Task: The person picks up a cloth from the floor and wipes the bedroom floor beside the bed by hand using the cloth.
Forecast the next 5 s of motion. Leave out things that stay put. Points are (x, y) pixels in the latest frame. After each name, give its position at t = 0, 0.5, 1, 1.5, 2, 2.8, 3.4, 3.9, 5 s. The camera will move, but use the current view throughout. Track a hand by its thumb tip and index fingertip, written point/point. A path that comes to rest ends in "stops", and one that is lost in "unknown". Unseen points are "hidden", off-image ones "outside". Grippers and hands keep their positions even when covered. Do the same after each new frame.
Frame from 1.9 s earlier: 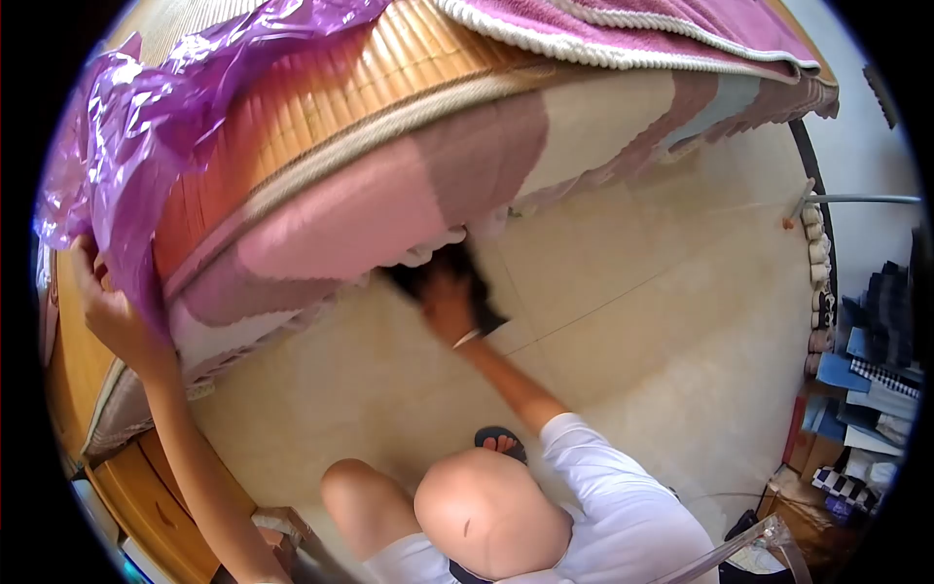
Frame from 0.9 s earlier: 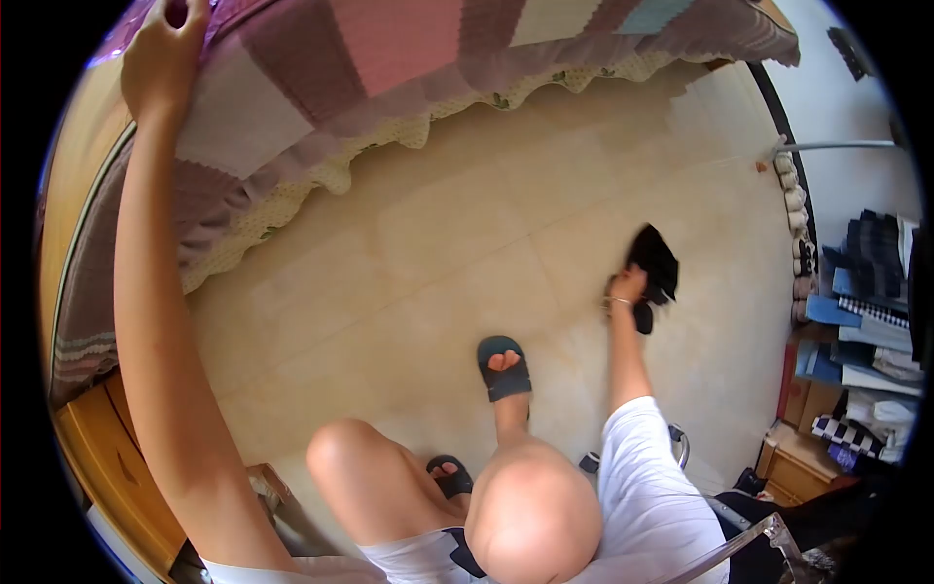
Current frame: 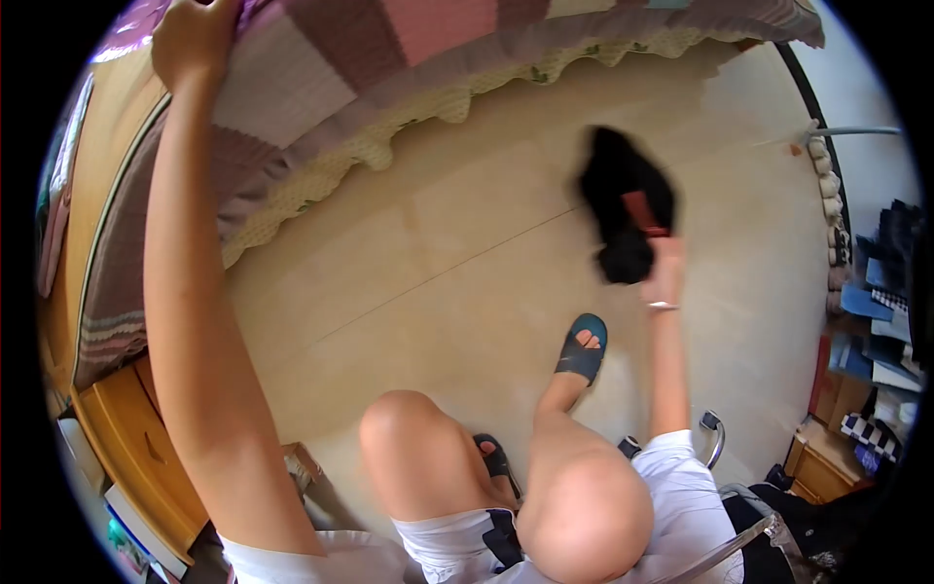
black cloth with red trim: (625, 204) (532, 195) (374, 358) (717, 243) (711, 424) hidden hidden hidden hidden
left hand: outside outside outside/(197, 5) outside/(180, 32) (241, 57)/(192, 46) unknown
right hand: (645, 243)/(642, 239) (509, 236)/(512, 222) (391, 355)/(374, 346) (708, 255)/(711, 254) (722, 428)/(719, 419) unknown

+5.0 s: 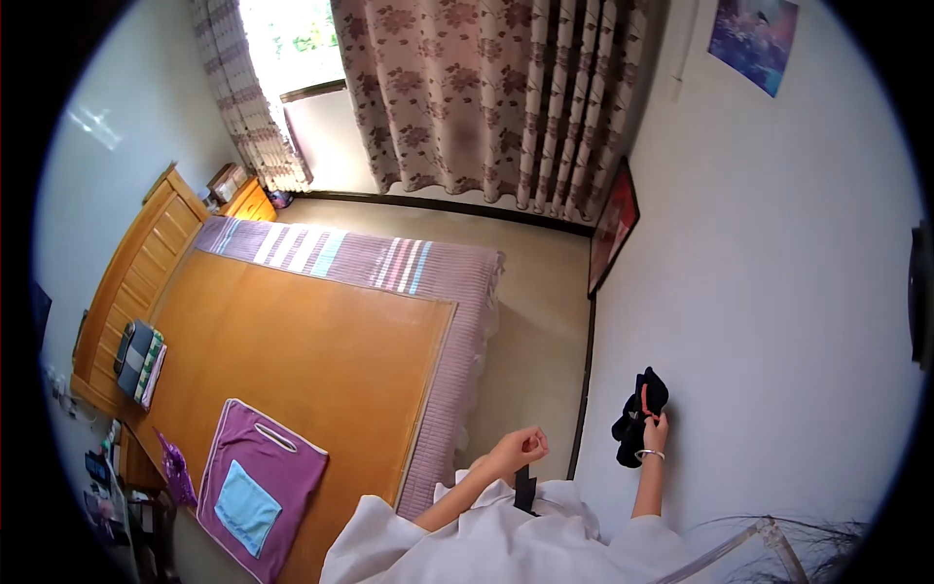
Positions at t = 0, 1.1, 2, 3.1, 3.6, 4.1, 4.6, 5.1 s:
black cloth with red trim: (641, 413) (559, 172) (397, 139) (344, 206) (335, 187) (324, 183) (314, 198) (310, 211)
white bowl with spoon and food scraps: hidden (351, 257) (351, 257) (349, 263) (316, 236) (257, 207) (220, 212) (215, 215)
left hand: (543, 452)/(539, 450) (506, 178)/(504, 177) (391, 200)/(392, 201) (362, 275)/(361, 282) (323, 245)/(320, 249) (262, 214)/(262, 216) (221, 214)/(223, 220) (215, 215)/(216, 222)
right hand: (645, 418)/(654, 408) (563, 165)/(565, 167) (401, 133)/(396, 135) (344, 197)/(345, 197) (338, 181)/(336, 181) (326, 179)/(325, 180) (316, 195)/(317, 196) (312, 207)/(312, 208)

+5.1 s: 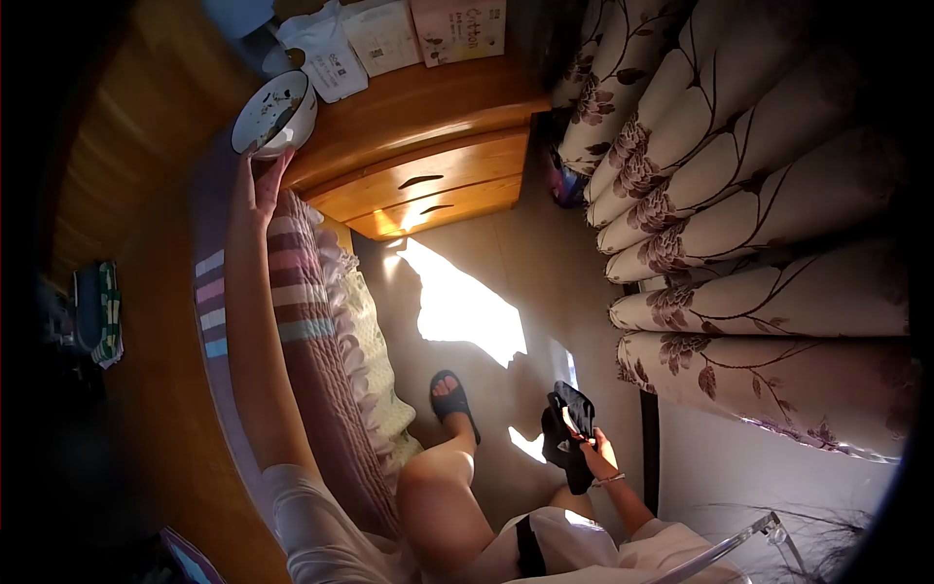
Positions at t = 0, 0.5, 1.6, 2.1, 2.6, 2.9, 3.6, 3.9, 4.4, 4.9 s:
black cloth with red trim: (568, 434) (423, 350) (581, 268) (618, 464) (570, 224) (576, 227) (623, 455) (601, 355) (584, 299) (585, 300)
left hand: (252, 143)/(268, 144) (309, 297)/(269, 258) (300, 293)/(270, 264) (296, 290)/(263, 264) (294, 290)/(264, 263) (300, 285)/(269, 254) (306, 282)/(271, 258) (510, 295)/(522, 274) (573, 238)/(574, 213) (546, 285)/(552, 257)
right hand: (582, 444)/(582, 432) (426, 386)/(413, 370) (550, 265)/(579, 262) (620, 451)/(631, 457) (564, 253)/(567, 228) (579, 258)/(576, 234) (618, 466)/(626, 455) (599, 376)/(608, 362) (554, 309)/(577, 299) (562, 313)/(579, 300)

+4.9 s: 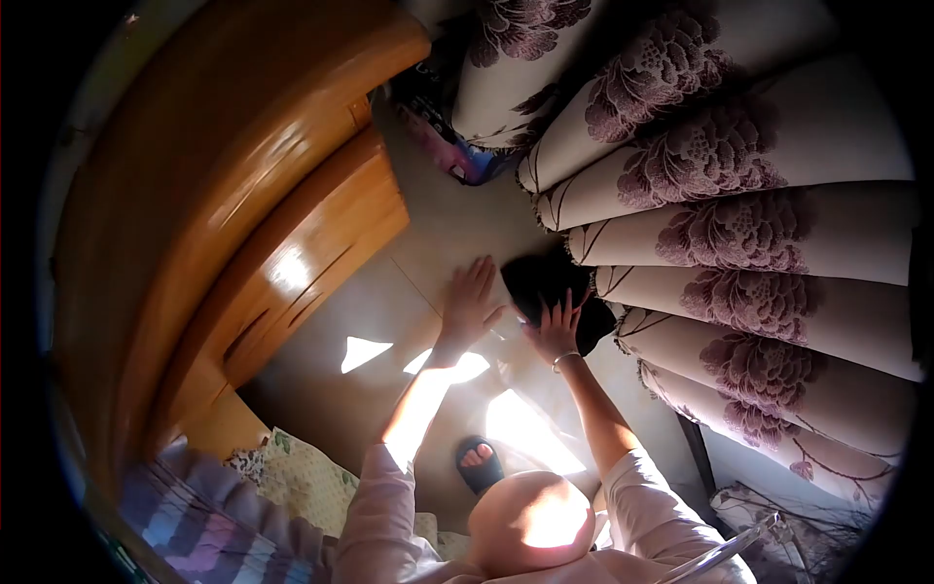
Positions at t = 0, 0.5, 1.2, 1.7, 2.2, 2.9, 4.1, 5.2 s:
black cloth with red trim: (555, 296) (489, 226) (650, 402) (677, 439) (624, 389) (531, 507) (629, 478) (669, 467)
left hand: (502, 311)/(494, 272) (436, 422)/(400, 406) (520, 507)/(508, 497) outside outside (580, 530)/(557, 541) (595, 527)/(571, 528) (608, 542)/(596, 536)
right hand: (533, 325)/(546, 298) (508, 259)/(507, 243) (656, 433)/(649, 422) (682, 443)/(682, 429) (619, 407)/(623, 385) (545, 512)/(529, 509) (641, 484)/(633, 487) (671, 482)/(665, 479)

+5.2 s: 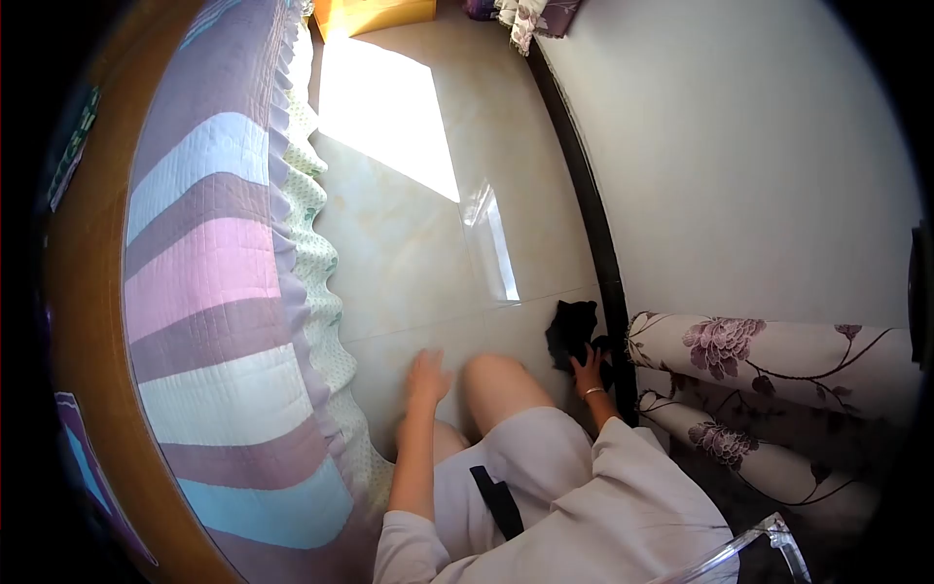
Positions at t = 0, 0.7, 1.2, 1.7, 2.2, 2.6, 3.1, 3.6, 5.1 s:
black cloth with red trim: (576, 339) (578, 333) (496, 268) (396, 389) (412, 396) (330, 295) (360, 319) (494, 320) (513, 328)
left hand: (450, 372)/(438, 347) (481, 406)/(467, 393) (472, 457)/(451, 444) (471, 467)/(450, 450) (477, 467)/(453, 452) stops
right hand: (576, 376)/(568, 358) (580, 365)/(579, 343) (470, 283)/(486, 257) (379, 422)/(375, 419) (443, 409)/(425, 395) (337, 333)/(335, 321) (353, 342)/(350, 336) (518, 342)/(486, 335) (513, 344)/(506, 316)

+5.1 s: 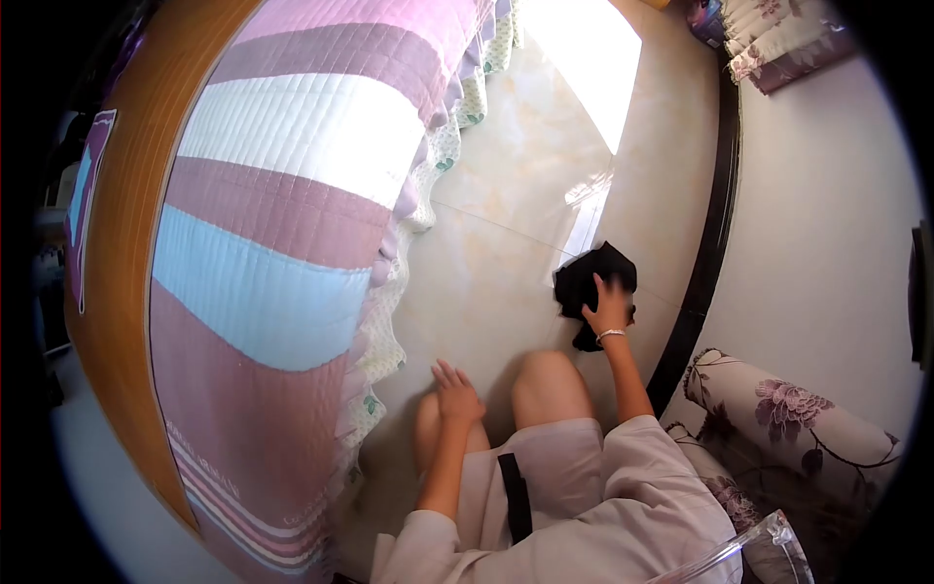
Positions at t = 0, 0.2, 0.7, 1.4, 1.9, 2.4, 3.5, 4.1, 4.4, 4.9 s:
black cloth with red trim: (595, 291) (589, 281) (509, 235) (477, 324) (449, 312) (466, 442) (522, 444) (651, 329) (607, 397) (592, 445)
left hand: (477, 400)/(456, 369) (480, 396)/(457, 369) (473, 393)/(456, 371) (314, 495)/(310, 495) (332, 493)/(330, 496) (401, 448)/(394, 431) (406, 439)/(398, 422) stops
right hand: (586, 305)/(597, 276) (596, 278)/(602, 259) (478, 253)/(480, 219) (454, 339)/(465, 305) (426, 345)/(414, 320) (486, 443)/(461, 451) (565, 452)/(552, 438) (622, 347)/(640, 327) (587, 431)/(591, 418) (599, 472)/(611, 455)

